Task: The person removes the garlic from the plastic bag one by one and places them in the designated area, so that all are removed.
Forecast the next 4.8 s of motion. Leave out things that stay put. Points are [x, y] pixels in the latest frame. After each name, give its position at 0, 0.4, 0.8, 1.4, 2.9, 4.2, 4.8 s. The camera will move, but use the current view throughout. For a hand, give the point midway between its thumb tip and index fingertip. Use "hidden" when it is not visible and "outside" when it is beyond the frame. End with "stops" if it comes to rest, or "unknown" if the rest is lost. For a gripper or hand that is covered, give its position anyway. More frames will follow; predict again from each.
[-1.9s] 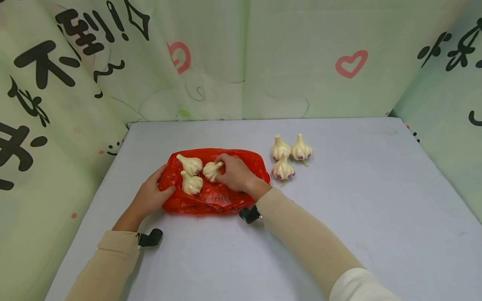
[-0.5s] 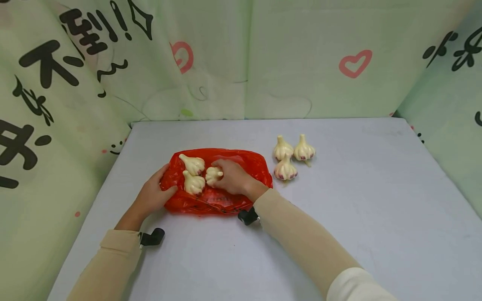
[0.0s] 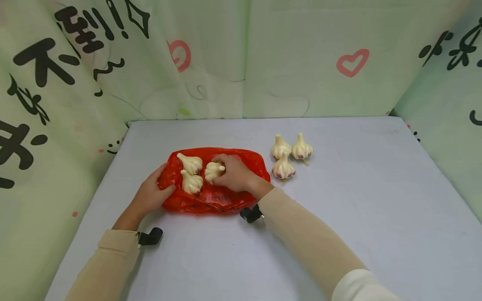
white garlic bulb: [213, 172] [215, 170] [221, 162] [241, 155] [295, 153] [316, 166] [314, 169]
right hand: [219, 170] [221, 167] [226, 159] [243, 152] [300, 151] [321, 164] [321, 168]

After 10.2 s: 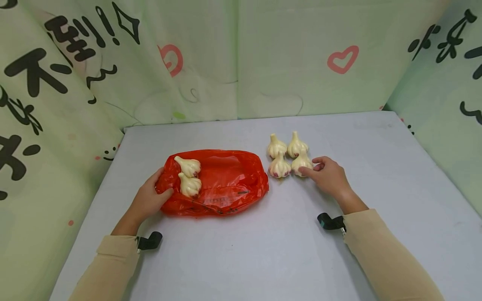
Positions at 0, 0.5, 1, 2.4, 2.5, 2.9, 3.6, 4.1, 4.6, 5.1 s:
white garlic bulb: [190, 186] [190, 186] [190, 186] [190, 186] [190, 186] [190, 186] [189, 185] [194, 186] [203, 177] [215, 173]
right hand: [311, 165] [311, 164] [315, 157] [227, 171] [222, 173] [206, 181] [199, 185] [203, 184] [212, 177] [226, 172]

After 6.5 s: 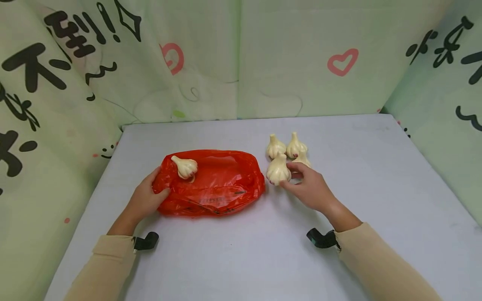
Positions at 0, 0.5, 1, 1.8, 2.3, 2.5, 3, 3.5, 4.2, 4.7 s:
white garlic bulb: [278, 171] [284, 183] [285, 187] stops
right hand: [288, 173] [293, 182] [292, 187] [291, 189] [292, 187] [294, 183] [284, 173] [253, 166] [214, 167] [202, 167]

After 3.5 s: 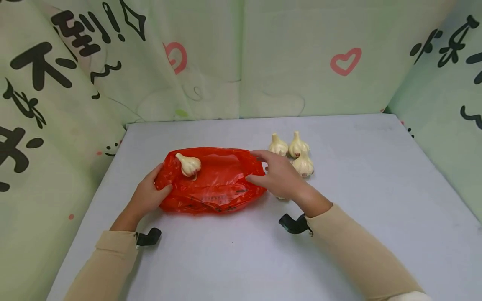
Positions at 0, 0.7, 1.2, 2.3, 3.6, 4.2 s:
white garlic bulb: [190, 166] [190, 166] [190, 166] [187, 169] [189, 172] [207, 171]
right hand: [255, 165] [217, 165] [204, 166] [193, 166] [196, 171] [213, 169]

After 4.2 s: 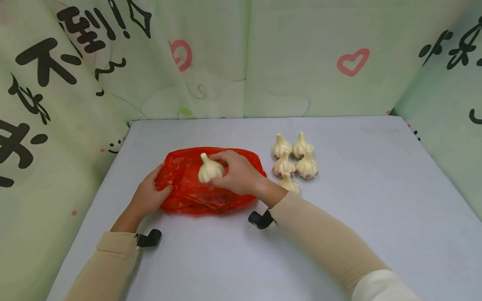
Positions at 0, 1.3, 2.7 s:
white garlic bulb: [211, 171] [292, 164] [315, 185]
right hand: [217, 169] [301, 163] [322, 183]

